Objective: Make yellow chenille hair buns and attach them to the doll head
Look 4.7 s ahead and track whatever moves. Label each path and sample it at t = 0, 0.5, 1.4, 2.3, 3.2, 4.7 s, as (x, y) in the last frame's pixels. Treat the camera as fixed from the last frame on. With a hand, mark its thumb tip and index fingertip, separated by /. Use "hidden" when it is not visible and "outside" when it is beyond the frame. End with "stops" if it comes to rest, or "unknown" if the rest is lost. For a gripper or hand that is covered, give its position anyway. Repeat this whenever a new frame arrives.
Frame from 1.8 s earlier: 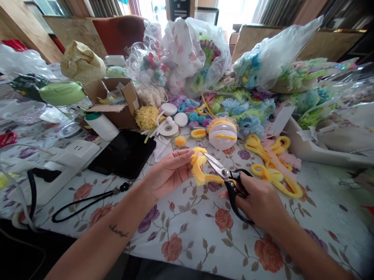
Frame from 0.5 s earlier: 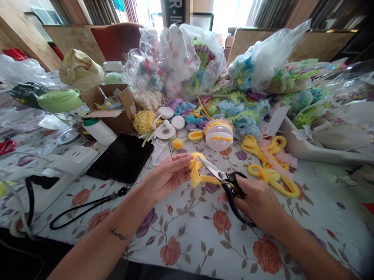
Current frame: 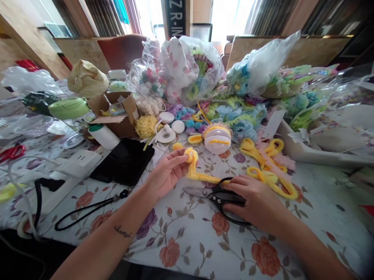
yellow chenille strand with wound bun end: (192, 163) (220, 188) (220, 187) (221, 186) (229, 181) (225, 189)
left hand: (191, 157)/(190, 151) (220, 190)/(217, 182) (210, 175)/(211, 178) (114, 93)/(110, 87) (233, 184)/(231, 173) (225, 182)/(229, 180)
right hand: (227, 201)/(223, 192) (217, 191)/(220, 185) (222, 189)/(221, 184) (224, 190)/(224, 184) (229, 187)/(231, 171) (228, 190)/(227, 187)

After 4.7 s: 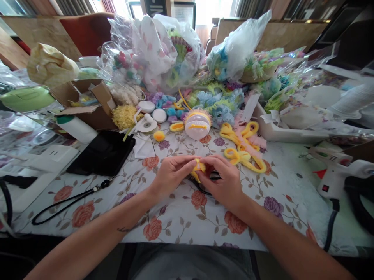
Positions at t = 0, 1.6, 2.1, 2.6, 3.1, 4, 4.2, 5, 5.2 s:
yellow chenille strand with wound bun end: (198, 168) (185, 156) (183, 154) (182, 153) (183, 153) (183, 153) (183, 153) (184, 153) (192, 160)
white hot glue gun: (337, 171) (327, 165) (229, 157) (225, 166) (225, 166) (226, 166) (226, 166) (235, 163) (245, 148)
left hand: (197, 161)/(203, 160) (177, 143)/(180, 142) (178, 143)/(180, 140) (177, 144)/(181, 140) (179, 145)/(183, 141) (179, 145)/(183, 141) (178, 145)/(182, 141) (176, 142)/(178, 140) (187, 153)/(192, 150)
right hand: (201, 168)/(199, 165) (298, 176)/(295, 180) (215, 170)/(208, 166) (211, 176)/(208, 185) (209, 177)/(211, 186) (210, 176)/(212, 186) (211, 177)/(212, 187) (221, 170)/(211, 172) (217, 159)/(218, 156)

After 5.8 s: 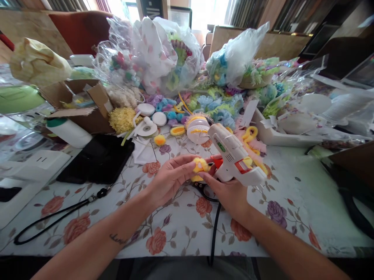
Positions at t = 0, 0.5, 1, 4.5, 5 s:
white hot glue gun: (233, 156) (229, 156) (226, 156) (218, 162) (227, 155)
left hand: (195, 163)/(201, 158) (199, 165)/(203, 161) (199, 164)/(204, 163) (198, 167)/(195, 168) (200, 167)/(205, 162)
right hand: (202, 171)/(211, 179) (204, 172)/(207, 174) (203, 170)/(207, 166) (200, 178)/(207, 180) (203, 171)/(206, 163)

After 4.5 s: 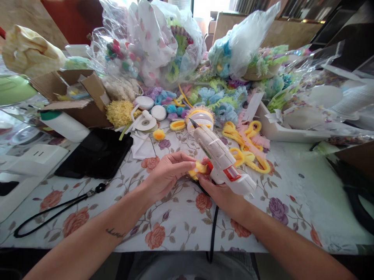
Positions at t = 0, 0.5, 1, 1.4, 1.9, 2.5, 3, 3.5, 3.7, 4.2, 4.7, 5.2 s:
yellow chenille strand with wound bun end: (199, 169) (201, 164) (201, 165) (202, 164) (201, 165) (202, 165) (197, 161) (189, 155) (189, 156) (194, 162) (189, 155) (202, 158)
white hot glue gun: (219, 158) (229, 151) (228, 153) (232, 151) (227, 153) (230, 151) (235, 150) outside (348, 169) (350, 174) stops
left hand: (198, 163)/(196, 164) (201, 162)/(206, 157) (202, 166)/(204, 160) (197, 161)/(207, 158) (199, 162)/(204, 162) (202, 166)/(206, 160) (197, 157)/(197, 150) (187, 145)/(185, 141) (190, 148)/(188, 142) (196, 154)/(195, 150) (192, 152)/(189, 145) (193, 154)/(192, 146)
right hand: (200, 174)/(208, 176) (203, 167)/(207, 159) (203, 168)/(204, 162) (203, 168)/(207, 158) (201, 170)/(203, 165) (203, 167)/(204, 162) (208, 162)/(211, 158) (328, 175)/(324, 176) (320, 173)/(319, 172) (330, 184)/(333, 190) (187, 166)/(193, 144) (224, 159)/(219, 150)

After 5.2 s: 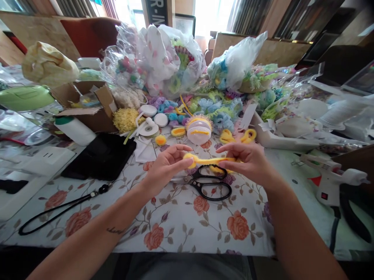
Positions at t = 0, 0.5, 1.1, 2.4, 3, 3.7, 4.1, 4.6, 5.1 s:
yellow chenille strand with wound bun end: (200, 161) (216, 157) (233, 112) (207, 144) (193, 167) (197, 170) stops
left hand: (191, 157)/(192, 151) (183, 149)/(186, 149) (203, 198)/(209, 180) (181, 151)/(180, 152) (195, 172)/(200, 155) (203, 176)/(200, 160) (201, 175)/(200, 163) (199, 170)/(200, 161) (199, 171)/(202, 164)
right hand: (220, 163)/(216, 154) (228, 147)/(219, 145) (248, 97)/(237, 96) (261, 136)/(258, 132) (197, 174)/(196, 157) (205, 170)/(200, 168) (206, 169)/(203, 169) (206, 169)/(200, 165) (205, 169)/(202, 170)

